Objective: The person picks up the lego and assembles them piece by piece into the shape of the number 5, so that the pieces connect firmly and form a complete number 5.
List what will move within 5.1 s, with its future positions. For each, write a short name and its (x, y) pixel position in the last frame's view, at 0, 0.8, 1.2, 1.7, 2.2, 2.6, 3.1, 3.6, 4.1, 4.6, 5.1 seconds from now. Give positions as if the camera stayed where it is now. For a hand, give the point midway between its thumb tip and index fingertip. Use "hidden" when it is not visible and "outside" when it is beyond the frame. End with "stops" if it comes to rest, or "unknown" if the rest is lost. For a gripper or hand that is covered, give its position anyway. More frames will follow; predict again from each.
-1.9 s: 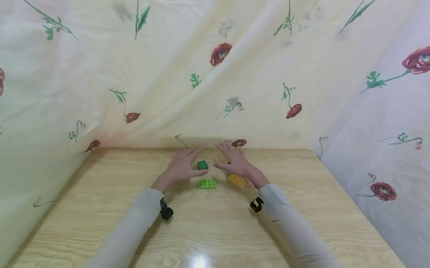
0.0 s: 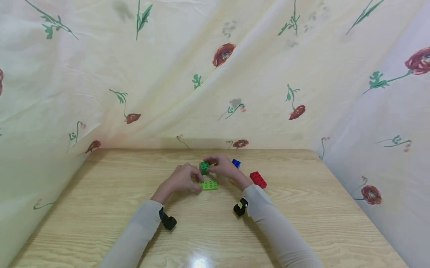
dark green square lego brick: (204, 167) (215, 174) (213, 178) (213, 179) (212, 180) stops
right hand: (212, 165) (222, 170) (220, 175) (220, 177) (220, 177) (220, 178) (221, 180) stops

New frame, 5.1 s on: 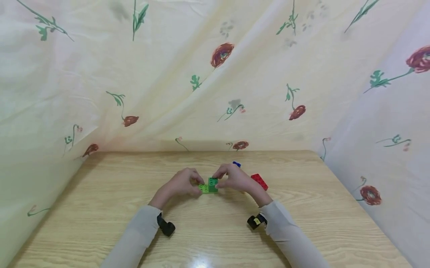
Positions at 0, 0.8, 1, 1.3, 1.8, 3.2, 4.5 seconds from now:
right hand: (220, 184) (221, 183) (221, 184) (221, 184) (221, 181) (247, 184) (250, 186)

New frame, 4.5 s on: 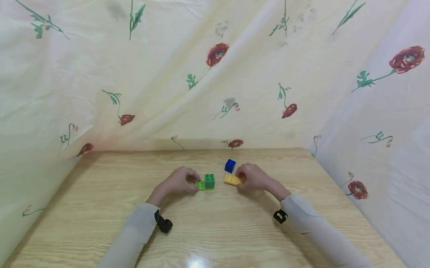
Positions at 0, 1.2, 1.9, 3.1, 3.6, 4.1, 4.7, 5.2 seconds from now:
yellow flat lego plate: (233, 180) (209, 164) (204, 173) (205, 175) stops
right hand: (245, 183) (220, 167) (215, 174) stops

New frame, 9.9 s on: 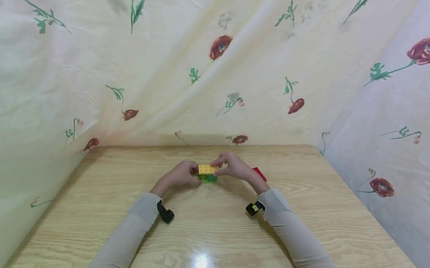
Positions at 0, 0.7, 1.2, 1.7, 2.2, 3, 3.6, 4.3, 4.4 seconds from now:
right hand: (218, 170) (219, 170) (218, 170) (218, 170) (218, 170) (218, 170) (219, 169) (237, 157) (241, 157)

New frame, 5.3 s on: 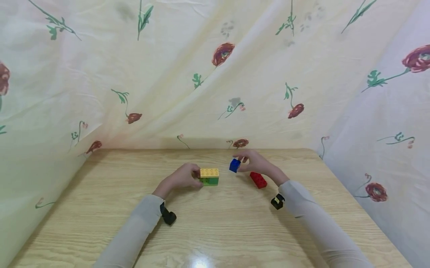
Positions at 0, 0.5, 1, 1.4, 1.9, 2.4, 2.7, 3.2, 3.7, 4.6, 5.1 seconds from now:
blue square lego brick: (234, 165) (235, 166) (233, 165) (231, 164) (223, 160) (212, 162) (211, 165) (210, 166) (209, 167) (207, 165) (205, 166)
right hand: (242, 163) (241, 164) (240, 164) (237, 162) (230, 159) (219, 161) (217, 165) (217, 166) (218, 166) (215, 163) (213, 164)

